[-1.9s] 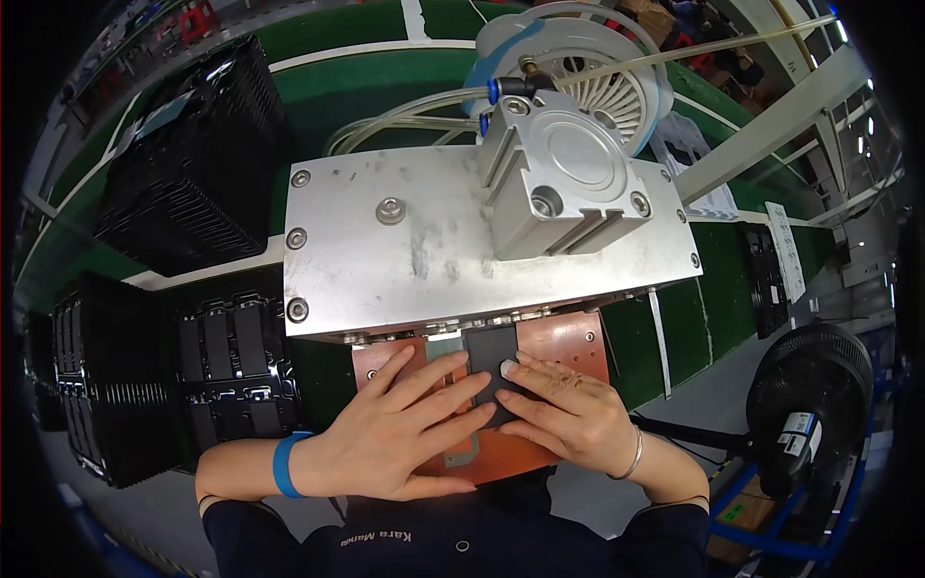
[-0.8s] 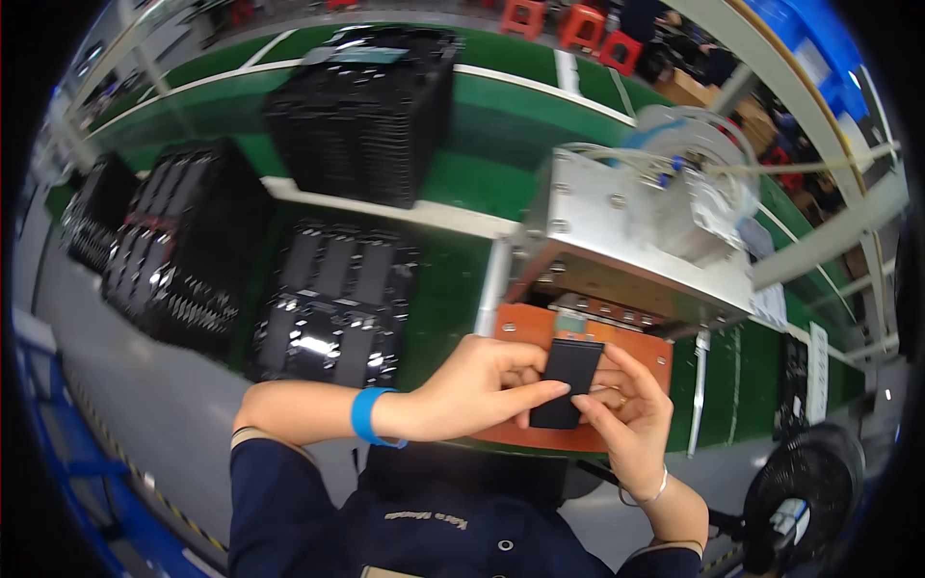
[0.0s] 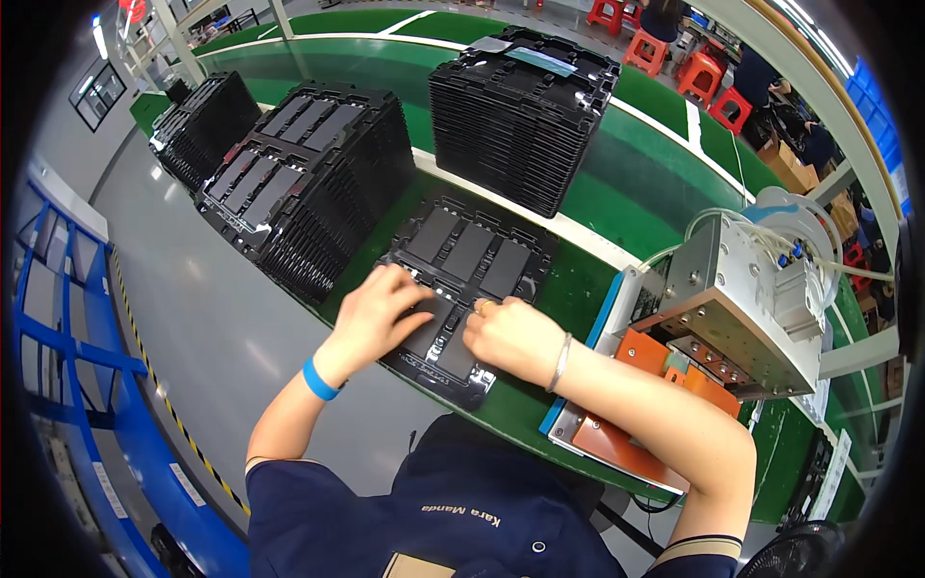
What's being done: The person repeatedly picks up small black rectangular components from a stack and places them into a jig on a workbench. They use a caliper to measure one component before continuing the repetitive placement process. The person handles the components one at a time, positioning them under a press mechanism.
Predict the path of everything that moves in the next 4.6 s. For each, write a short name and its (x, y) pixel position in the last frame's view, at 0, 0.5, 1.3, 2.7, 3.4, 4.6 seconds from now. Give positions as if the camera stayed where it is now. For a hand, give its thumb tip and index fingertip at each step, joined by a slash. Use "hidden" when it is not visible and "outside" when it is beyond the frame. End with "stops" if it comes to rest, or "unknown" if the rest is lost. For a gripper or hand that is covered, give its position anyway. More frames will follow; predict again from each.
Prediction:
flat black rectangular battery cell: (460, 351) (458, 346) (672, 431) (649, 428) (657, 410) (627, 424)
flat black rectangular battery cell: (390, 298) (392, 296) (477, 282) (510, 270) stops
left hand: (423, 318)/(427, 296) (393, 304)/(381, 288) (466, 282)/(442, 289) (595, 496)/(641, 452) (605, 477)/(638, 437) (629, 426)/(602, 424)
right hand: (485, 343)/(488, 339) (468, 338)/(468, 325) (691, 444)/(693, 413) (639, 473)/(662, 436) (652, 450)/(668, 423) (677, 444)/(705, 385)

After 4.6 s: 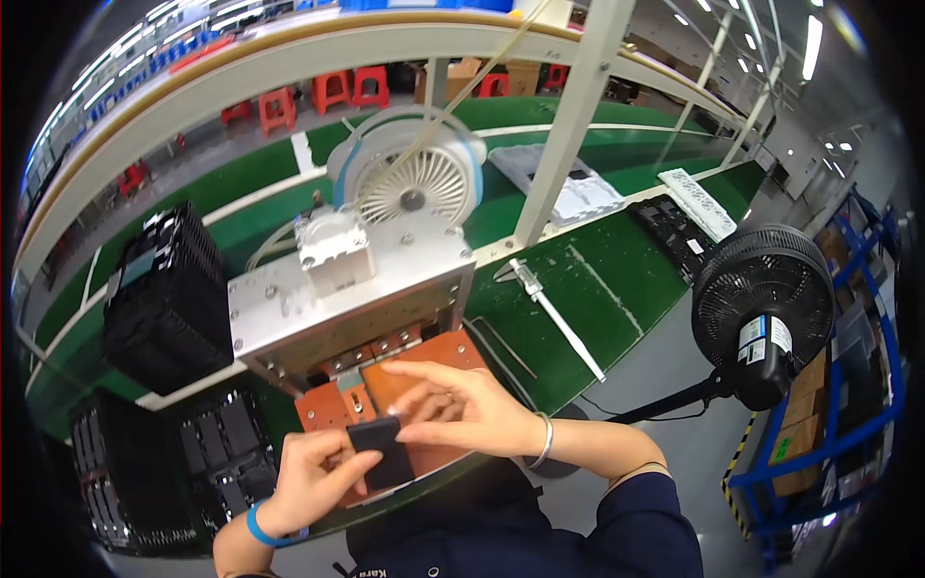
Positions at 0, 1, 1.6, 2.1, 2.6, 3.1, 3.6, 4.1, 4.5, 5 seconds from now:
flat black rectangular battery cell: (380, 451) (372, 478) (285, 444) (288, 436) (323, 434) (324, 440) (390, 496) (377, 474) (339, 437) (333, 444)
silver digital caliper: (546, 303) (546, 303) (546, 303) (542, 301) (545, 324) (435, 381) (451, 371) (401, 388) (422, 363) (435, 386)
left hand: (372, 456)/(353, 474) (375, 493)/(365, 482) (282, 450)/(282, 425) (282, 425)/(276, 410) (330, 425)/(335, 415) (330, 430)/(337, 416) (365, 495)/(376, 493) (394, 482)/(368, 427) (351, 429)/(363, 419) (352, 435)/(366, 425)
right hand: (409, 435)/(386, 371) (404, 494)/(392, 470) (442, 385)/(441, 371) (542, 310)/(552, 298) (546, 351)/(557, 305) (444, 404)/(454, 360) (456, 417)/(450, 399) (406, 441)/(419, 446) (425, 410)/(423, 368) (444, 407)/(448, 361)

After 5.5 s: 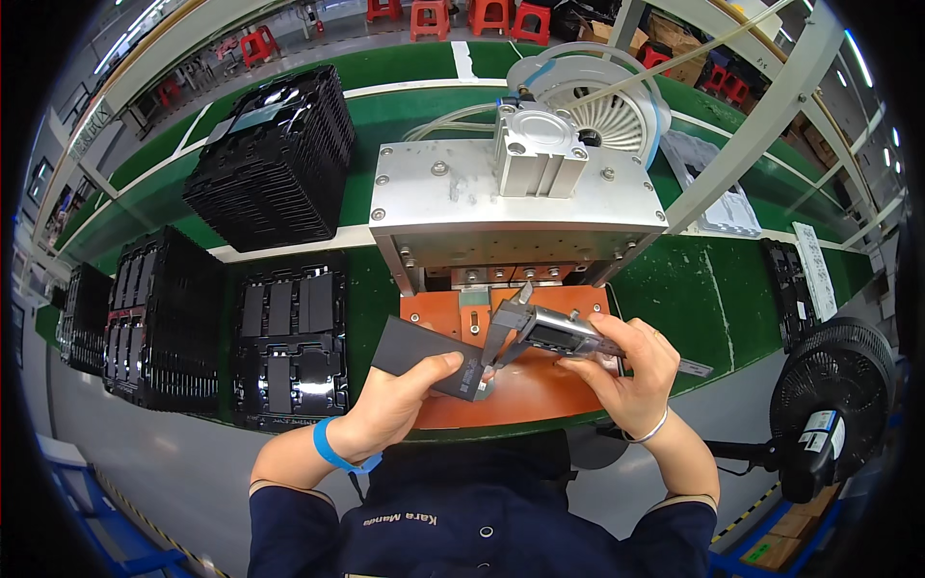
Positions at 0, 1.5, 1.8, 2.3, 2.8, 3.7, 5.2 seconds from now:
flat black rectangular battery cell: (428, 358) (433, 356) (432, 355) (248, 379) hidden hidden (249, 378)
flat black rectangular battery cell: (315, 303) (315, 303) (315, 303) (315, 303) (315, 303) (346, 383) (520, 365)
silver digital caliper: (575, 338) (579, 355) (578, 352) (688, 303) (660, 320) (656, 309) (656, 309)
left hand: (453, 355)/(475, 353) (459, 349)/(461, 343) (459, 349)/(461, 343) (269, 391)/(249, 364) (262, 372)/(254, 346) (350, 376)/(336, 404) (489, 460)/(514, 395)
right hand: (562, 363)/(593, 318) (563, 375)/(594, 336) (570, 369)/(602, 330) (683, 314)/(696, 303) (646, 314)/(660, 303) (627, 332)/(631, 315) (532, 341)/(520, 314)

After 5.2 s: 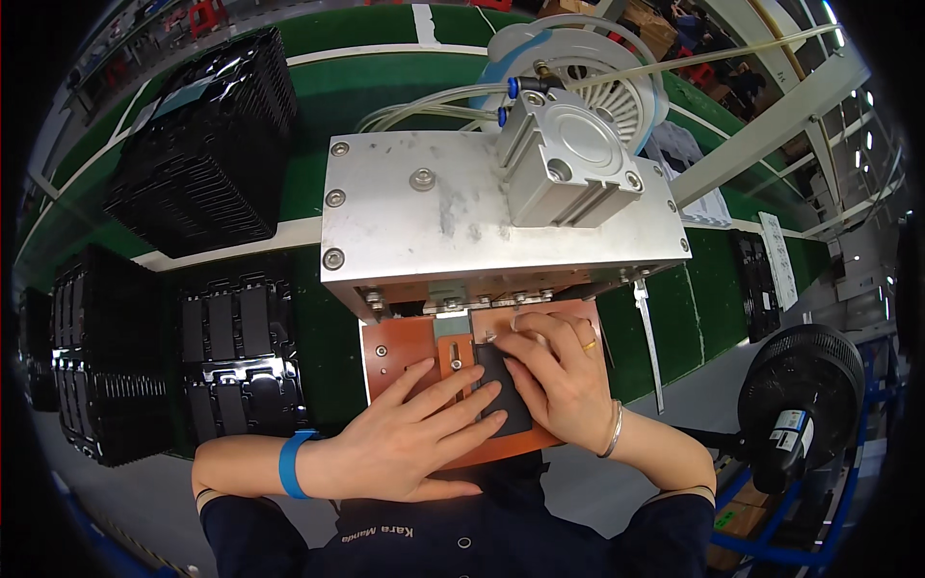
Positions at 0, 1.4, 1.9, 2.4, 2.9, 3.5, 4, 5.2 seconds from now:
flat black rectangular battery cell: (503, 390) (496, 356) (497, 355) (514, 378) (444, 445) (259, 417) (272, 412) (272, 412)
left hand: (476, 490)/(497, 422) (469, 474)/(484, 392) (470, 464)/(481, 395) (481, 416)/(470, 378) (434, 456)/(420, 455) (263, 410)/(258, 427) (207, 406)/(186, 399) (56, 383)/(54, 364)
right hand: (514, 362)/(502, 336) (506, 414)/(509, 377) (512, 425)/(501, 388) (534, 394)/(556, 337) (489, 400)/(475, 400) (429, 514)/(383, 438) (477, 491)/(449, 466) (485, 489)/(457, 465)

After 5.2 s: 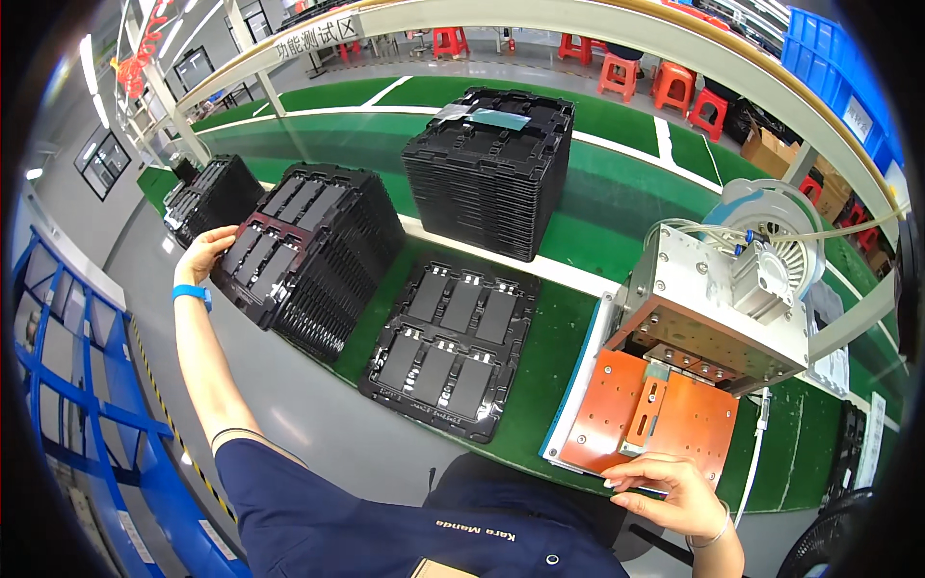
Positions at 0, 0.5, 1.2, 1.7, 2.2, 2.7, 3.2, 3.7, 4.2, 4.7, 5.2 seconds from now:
flat black rectangular battery cell: (496, 316) (496, 316) (496, 316) (496, 316) (564, 370) (658, 443) (655, 447) (653, 446) (660, 421) (662, 414) (663, 409)
flat black rectangular battery cell: (428, 296) (428, 296) (428, 296) (437, 283) (453, 297) (507, 333) (499, 350) stops
left hand: (231, 238)/(237, 225) (226, 228)/(218, 216) (424, 355)/(408, 312) (442, 289)/(414, 279) (451, 290)/(435, 301) (533, 374)/(510, 361) (594, 517)/(635, 472) (591, 516)/(630, 477) (596, 497)/(642, 446) (606, 491)/(639, 445) (606, 480)/(640, 441)
right hand: (614, 503)/(607, 475) (607, 509)/(598, 480) (545, 378)/(547, 366) (486, 302)/(488, 296) (520, 319)/(524, 310) (677, 463)/(674, 431) (670, 437)/(668, 411) (663, 434)/(658, 412) (644, 469)/(662, 439) (650, 461)/(665, 430) (643, 468)/(651, 427)

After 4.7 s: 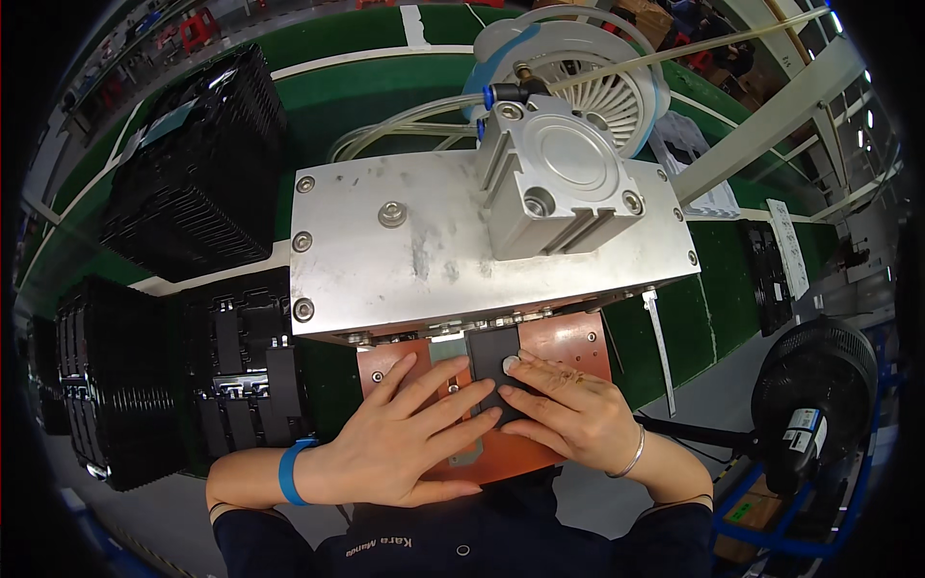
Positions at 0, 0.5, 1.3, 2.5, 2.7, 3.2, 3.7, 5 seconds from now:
flat black rectangular battery cell: (497, 373) (495, 370) (196, 325) (199, 344) stops
flat black rectangular battery cell: (282, 380) (282, 380) (282, 380) (509, 407) (504, 407) (504, 409) (504, 404) (499, 377)
left hand: (476, 491)/(488, 420) (470, 476)/(487, 414) (214, 343)/(216, 339) (381, 484)/(367, 430) (475, 521)/(503, 448) (482, 519)/(502, 444) (476, 524)/(500, 445) (474, 466)/(482, 415)
right hand: (514, 428)/(512, 390) (508, 443)/(486, 403) (361, 430)/(347, 405) (544, 417)/(516, 400) (531, 388)/(510, 371) (518, 383)/(495, 354) (522, 437)/(519, 393) (528, 389)/(539, 333)

